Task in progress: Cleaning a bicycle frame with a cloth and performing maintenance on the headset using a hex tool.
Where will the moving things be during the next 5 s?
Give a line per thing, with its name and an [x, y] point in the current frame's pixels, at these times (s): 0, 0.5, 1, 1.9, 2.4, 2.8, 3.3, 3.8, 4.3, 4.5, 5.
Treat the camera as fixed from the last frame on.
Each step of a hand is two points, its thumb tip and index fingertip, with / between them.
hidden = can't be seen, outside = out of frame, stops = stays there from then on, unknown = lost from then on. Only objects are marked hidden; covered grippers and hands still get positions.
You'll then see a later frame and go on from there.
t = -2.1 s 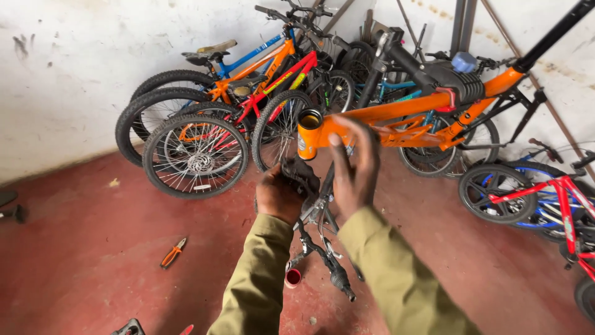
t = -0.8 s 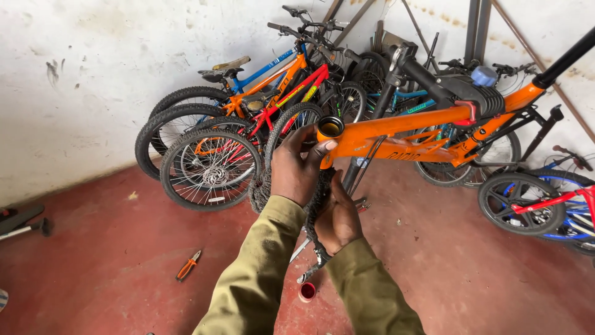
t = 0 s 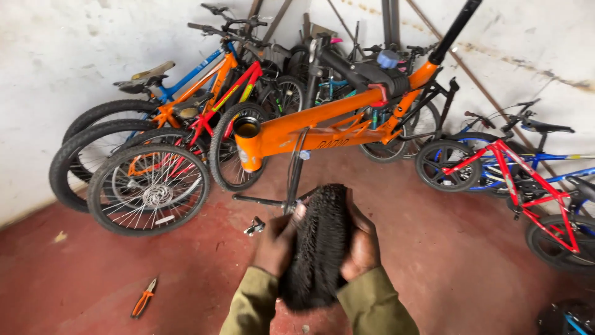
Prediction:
black shaggy cleaning cloth: [318, 244] [364, 257] [392, 233] [375, 122] [372, 158] [386, 132] stops
left hand: [302, 205]/[312, 222] [363, 238]/[353, 224] [407, 190]/[408, 194] [423, 107]/[398, 100] [391, 116]/[381, 119] [450, 82]/[448, 90] [472, 41]/[460, 41] [473, 68]/[464, 56] [449, 190]/[435, 189] [465, 242]/[449, 241] outside
right hand: [343, 192]/[324, 188] [423, 204]/[418, 218] [431, 214]/[438, 187] [425, 121]/[424, 102] [418, 127]/[414, 115] [473, 57]/[465, 51] [453, 47]/[447, 44] [467, 57]/[464, 57] [456, 169]/[448, 185] [465, 229]/[461, 240] outside

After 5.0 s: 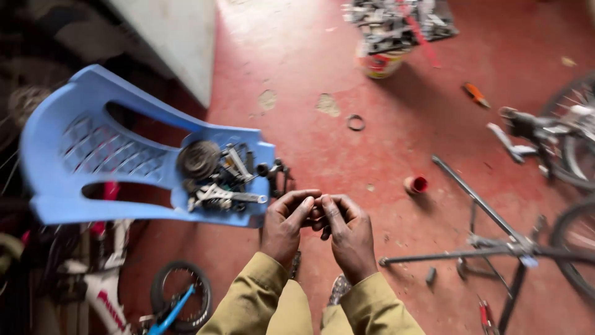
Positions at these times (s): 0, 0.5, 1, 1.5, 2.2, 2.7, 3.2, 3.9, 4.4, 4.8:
teal T-handle hex key: hidden [224, 179] [224, 179] [208, 165] [410, 187] outside hidden hidden hidden hidden
left hand: [312, 199]/[319, 193] [221, 210]/[224, 202] [228, 186]/[234, 183] [207, 182]/[223, 179] [444, 213]/[440, 212] unknown
right hand: [325, 197]/[315, 204] [235, 217]/[233, 213] [252, 192]/[250, 182] [234, 174]/[234, 174] [406, 241]/[409, 229] outside unknown

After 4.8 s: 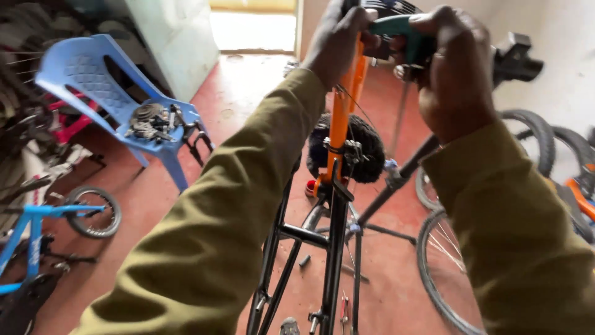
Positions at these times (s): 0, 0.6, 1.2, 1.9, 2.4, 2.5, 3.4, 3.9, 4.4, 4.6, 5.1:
teal T-handle hex key: [409, 33] [428, 27] [428, 51] [401, 20] [411, 16] [412, 19] [387, 22] [421, 31] [409, 38] [400, 39] [394, 20]
left hand: [371, 11]/[367, 12] [373, 15]/[368, 6] [362, 12]/[361, 15] [380, 1]/[375, 5] outside [381, 2]/outside [369, 1]/[365, 5] [389, 1]/outside [376, 6]/[356, 9] [383, 7]/[363, 14] [390, 4]/[369, 10]
right hand: [427, 20]/[417, 23] [428, 28]/[439, 22] [440, 21]/[431, 47] [434, 7]/[430, 27] [434, 3]/[459, 24] [431, 5]/[456, 28] [403, 29]/[405, 15] outside/[432, 26] [431, 9]/[421, 19] [418, 13]/[417, 23] [416, 5]/[430, 21]

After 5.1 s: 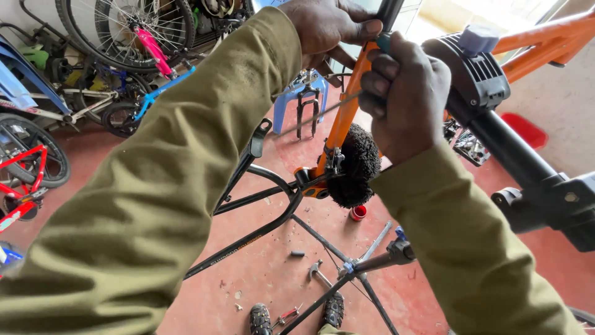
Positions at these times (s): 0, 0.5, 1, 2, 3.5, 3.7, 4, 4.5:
teal T-handle hex key: [385, 47] [415, 55] [530, 111] [492, 126] [578, 97] outside [426, 41] [429, 48]
left hand: [385, 28]/[386, 31] [382, 24]/[384, 15] [357, 59]/[372, 40] [374, 36]/[377, 11] [374, 37]/[376, 18] [373, 37]/[377, 14] [377, 41]/[383, 16] [383, 34]/[385, 14]
right hand: [391, 35]/[390, 56] [397, 51]/[399, 56] [523, 94]/[511, 103] [564, 72]/[513, 110] outside [462, 9]/outside [418, 58]/[409, 28] [422, 61]/[413, 35]

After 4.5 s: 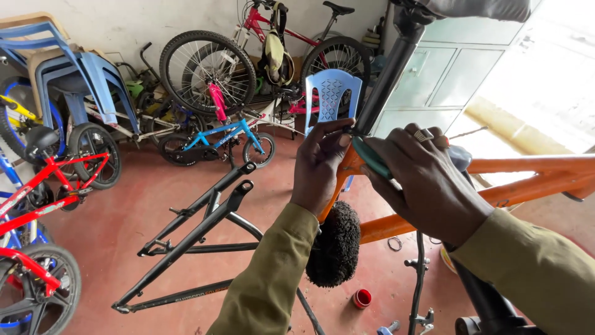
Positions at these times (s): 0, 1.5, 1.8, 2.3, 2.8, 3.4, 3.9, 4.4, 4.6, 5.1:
teal T-handle hex key: [374, 158] [371, 157] [378, 144] [341, 163] [343, 165] [397, 165] [473, 218] [447, 223] [428, 231] [409, 235]
left hand: [348, 137]/[352, 123] [380, 184]/[329, 108] [341, 154]/[347, 116] [324, 138]/[345, 124] [324, 110]/[353, 123] [352, 121]/[358, 129] [339, 130]/[349, 117] [346, 138]/[345, 126] [345, 137]/[344, 128] [345, 139]/[341, 130]
right hand: [365, 167]/[363, 145] [386, 139]/[378, 185] [349, 146]/[360, 166] [326, 188]/[332, 147] [347, 145]/[343, 156] [376, 154]/[377, 144] [459, 208]/[456, 219] [434, 208]/[434, 213] [412, 215]/[419, 217] [396, 211]/[390, 198]

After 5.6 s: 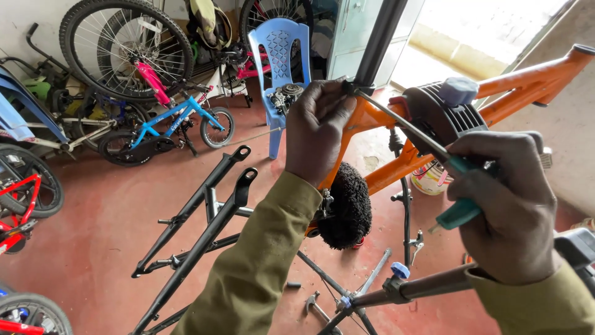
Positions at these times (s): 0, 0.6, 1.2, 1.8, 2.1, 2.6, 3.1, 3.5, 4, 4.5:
teal T-handle hex key: [467, 191] [485, 186] [498, 163] [409, 98] [399, 106] [395, 108] [369, 106] [373, 120] [377, 108] [369, 92]
left hand: [354, 99]/[350, 86] [417, 111]/[427, 121] [355, 98]/[341, 62] [347, 104]/[358, 66] [346, 103]/[354, 66] [347, 100]/[355, 67] [348, 105]/[354, 68] [334, 97]/[348, 77] [273, 75]/[289, 94] [372, 65]/[387, 65]
right hand: [471, 173]/[452, 193] [541, 181]/[501, 164] [511, 164]/[491, 133] [412, 97]/[408, 82] [399, 98]/[394, 93] [382, 96]/[379, 93] [386, 121]/[363, 113] [371, 129]/[348, 110] [362, 110]/[362, 89] [369, 97]/[358, 80]

